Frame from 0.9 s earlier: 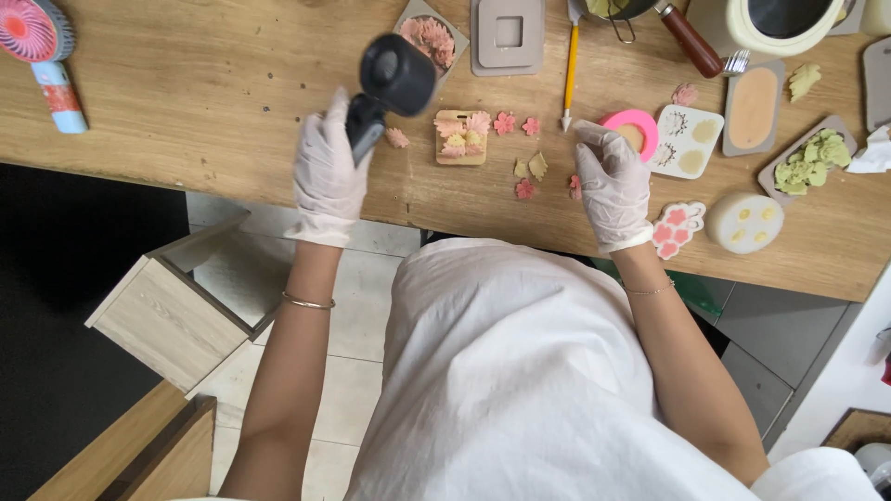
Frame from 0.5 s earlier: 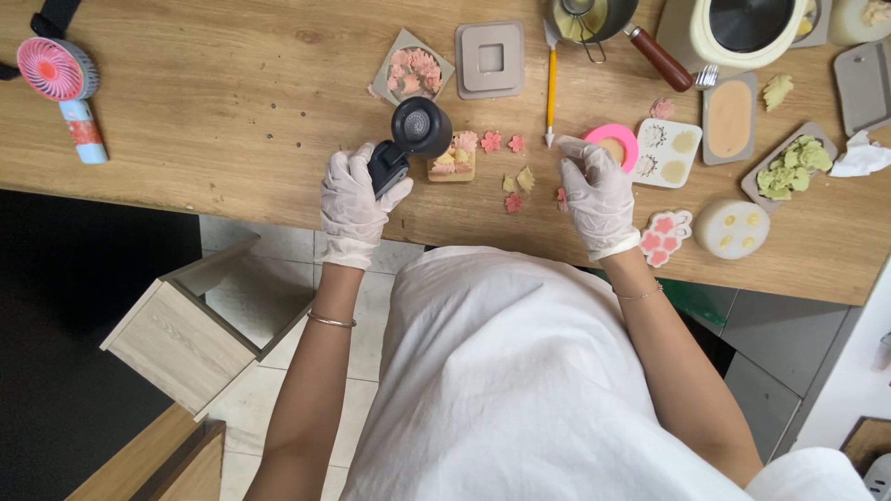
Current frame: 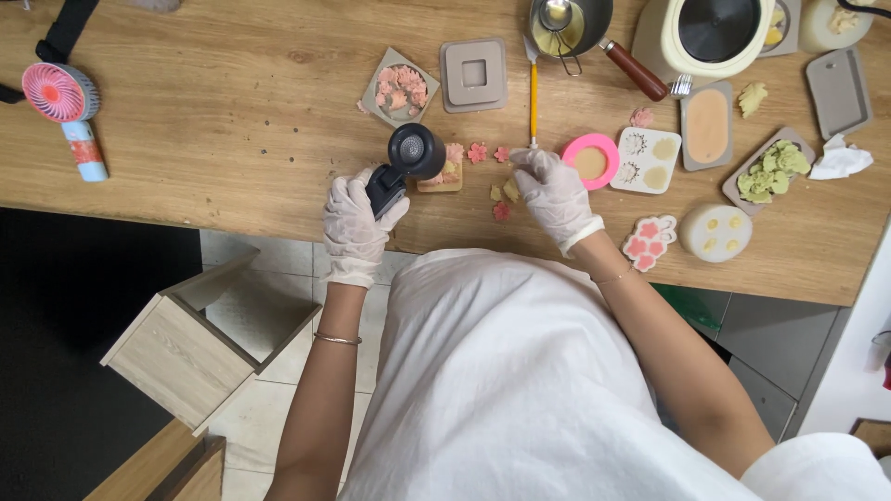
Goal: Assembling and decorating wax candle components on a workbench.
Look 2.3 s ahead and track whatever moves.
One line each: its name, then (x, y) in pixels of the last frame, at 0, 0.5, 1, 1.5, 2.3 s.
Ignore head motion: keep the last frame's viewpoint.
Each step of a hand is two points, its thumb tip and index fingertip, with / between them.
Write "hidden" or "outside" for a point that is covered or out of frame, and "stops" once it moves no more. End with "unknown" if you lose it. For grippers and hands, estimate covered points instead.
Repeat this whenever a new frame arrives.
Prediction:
right hand: (520, 171)/(518, 159) (455, 177)/(450, 138) (461, 171)/(450, 150) (461, 170)/(449, 151) (476, 177)/(463, 158)

